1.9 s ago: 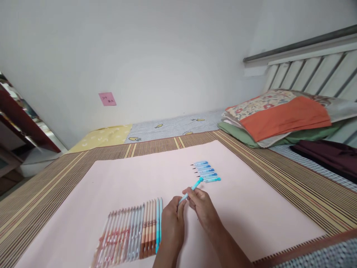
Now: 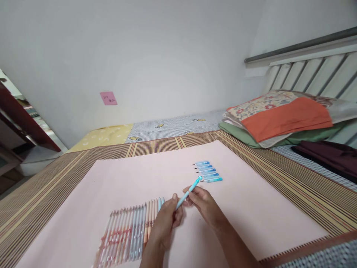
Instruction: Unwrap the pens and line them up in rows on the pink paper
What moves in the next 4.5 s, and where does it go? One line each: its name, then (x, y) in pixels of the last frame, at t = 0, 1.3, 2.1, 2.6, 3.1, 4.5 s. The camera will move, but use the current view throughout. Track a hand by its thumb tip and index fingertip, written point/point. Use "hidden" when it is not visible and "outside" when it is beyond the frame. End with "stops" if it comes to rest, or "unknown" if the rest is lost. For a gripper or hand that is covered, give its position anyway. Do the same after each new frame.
light blue pen barrel: (181, 201) (181, 196) (175, 191) (187, 197) (186, 198) (212, 183)
turquoise pen cap: (196, 183) (199, 185) (174, 207) (185, 212) (185, 213) (182, 208)
white pen refill: hidden (189, 188) (181, 181) (197, 190) (215, 197) hidden
left hand: (178, 194)/(184, 208) (178, 195)/(179, 204) (172, 190)/(175, 201) (181, 195)/(185, 208) (181, 195)/(185, 207) (177, 192)/(181, 195)
right hand: (189, 192)/(184, 192) (195, 184)/(193, 188) (171, 209)/(174, 227) (201, 180)/(197, 187) (211, 176)/(206, 178) (220, 182)/(218, 183)

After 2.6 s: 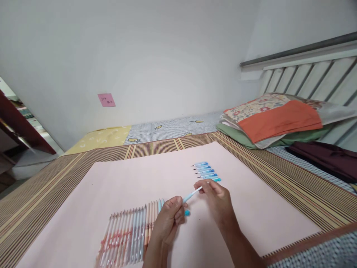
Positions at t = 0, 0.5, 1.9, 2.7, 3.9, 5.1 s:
light blue pen barrel: (187, 198) (187, 198) (211, 184) (209, 182) stops
white pen refill: (197, 191) (214, 197) hidden (230, 186) (214, 185) (212, 185)
left hand: (181, 196)/(185, 209) (181, 196)/(185, 208) (178, 193)/(181, 196) stops
right hand: (201, 180)/(197, 187) (211, 177)/(205, 179) (219, 182)/(216, 183) (229, 170)/(224, 180) (223, 184)/(225, 185) (220, 183)/(225, 187)

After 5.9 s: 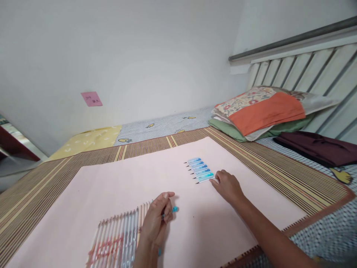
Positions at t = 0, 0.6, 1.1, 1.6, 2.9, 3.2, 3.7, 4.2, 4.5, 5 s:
turquoise pen cap: (173, 210) (169, 215) (182, 197) (204, 185) hidden hidden (211, 181) stops
light blue pen barrel: hidden hidden hidden hidden hidden hidden (157, 211) (155, 208) (159, 206) (169, 196)
turquoise pen cap: (160, 251) (160, 251) (160, 251) (160, 251) (160, 251) (160, 251) (160, 251) (156, 251) (170, 229) (190, 199)
left hand: (169, 192)/(174, 195) (158, 189)/(172, 191) (158, 188)/(170, 191) (151, 190)/(159, 190) (154, 190)/(162, 190) (153, 190)/(161, 190) (106, 203)/(117, 193) (116, 201)/(121, 193) (121, 199)/(126, 192) (149, 193)/(151, 193)
right hand: (213, 178)/(218, 182) (173, 215)/(169, 211) (188, 199)/(182, 198) (209, 183)/(205, 187) (213, 180)/(210, 184) (214, 180)/(210, 182) (198, 231)/(195, 233) (158, 225)/(156, 232) (168, 226)/(163, 222) (181, 196)/(183, 199)

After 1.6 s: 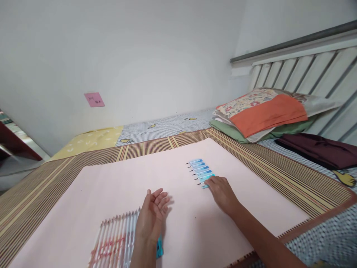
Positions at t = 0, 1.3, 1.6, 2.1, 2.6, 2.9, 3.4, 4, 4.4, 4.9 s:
turquoise pen cap: (205, 186) hidden hidden (213, 182) stops
light blue pen barrel: hidden hidden hidden (158, 212) (157, 209) (160, 206) (171, 196) (179, 201) (175, 203) (178, 203)
turquoise pen cap: (161, 247) (161, 247) (161, 247) (161, 247) (158, 251) (173, 229) (192, 199) (193, 186) (192, 183) (192, 182)
left hand: (153, 190)/(161, 190) (156, 190)/(164, 191) (154, 191)/(163, 191) (108, 203)/(119, 192) (118, 201)/(123, 193) (123, 199)/(128, 192) (151, 193)/(153, 193) (179, 202)/(179, 211) (181, 199)/(180, 206) (177, 195)/(182, 208)
right hand: (210, 184)/(206, 188) (214, 181)/(212, 185) (215, 182)/(211, 184) (199, 232)/(196, 234) (159, 225)/(158, 232) (170, 227)/(164, 222) (183, 197)/(185, 200) (186, 188)/(186, 192) (181, 188)/(179, 193) (183, 189)/(178, 193)

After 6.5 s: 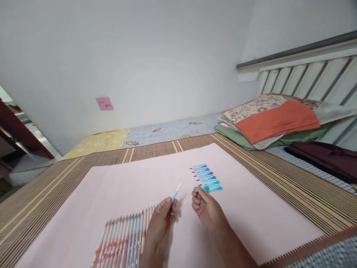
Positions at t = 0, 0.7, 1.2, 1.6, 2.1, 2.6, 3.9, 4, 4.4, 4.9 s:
light blue pen barrel: (173, 197) (173, 196) (185, 201) (183, 200) (190, 200) (216, 194) (214, 191) stops
turquoise pen cap: (197, 190) (168, 220) (175, 224) (174, 223) stops
white pen refill: (178, 188) (178, 187) (198, 190) (203, 184) (217, 188) (227, 190) (226, 188) (225, 188) (224, 187) (225, 185)
left hand: (171, 198)/(177, 202) (170, 197)/(175, 202) (182, 202)/(183, 208) (180, 203)/(181, 205) (184, 204)/(183, 200) (175, 198)/(180, 198) stops
right hand: (195, 186)/(195, 191) (180, 201)/(184, 214) (203, 182)/(199, 185) (201, 186)/(198, 186) (201, 198)/(196, 199) (225, 193)/(220, 192) (224, 191)/(224, 192) (224, 190)/(224, 192) (224, 190)/(223, 192) (222, 186)/(223, 190)

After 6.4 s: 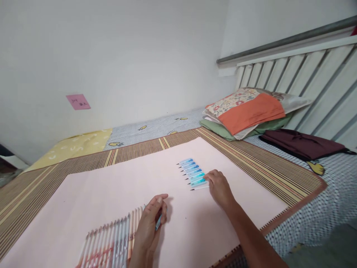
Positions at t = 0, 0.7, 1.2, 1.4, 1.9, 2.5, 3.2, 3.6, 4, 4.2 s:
turquoise pen cap: (158, 222) (158, 221) (158, 221) (158, 221) (158, 221) (158, 221) (158, 221) (158, 221) (161, 221) (162, 215)
left hand: (162, 196)/(167, 197) (161, 196)/(167, 197) (162, 196)/(168, 197) (162, 196)/(167, 196) (162, 196)/(167, 197) (162, 196)/(167, 196) (162, 196)/(167, 197) (162, 196)/(168, 197) (157, 194)/(166, 195) (151, 192)/(163, 192)
right hand: (210, 178)/(202, 179) (210, 179)/(203, 179) (203, 185)/(197, 187) (199, 189)/(189, 188) (200, 188)/(192, 188) (206, 186)/(199, 186) (208, 183)/(206, 188) (210, 181)/(208, 186) (206, 181)/(204, 184) (183, 198)/(180, 199)

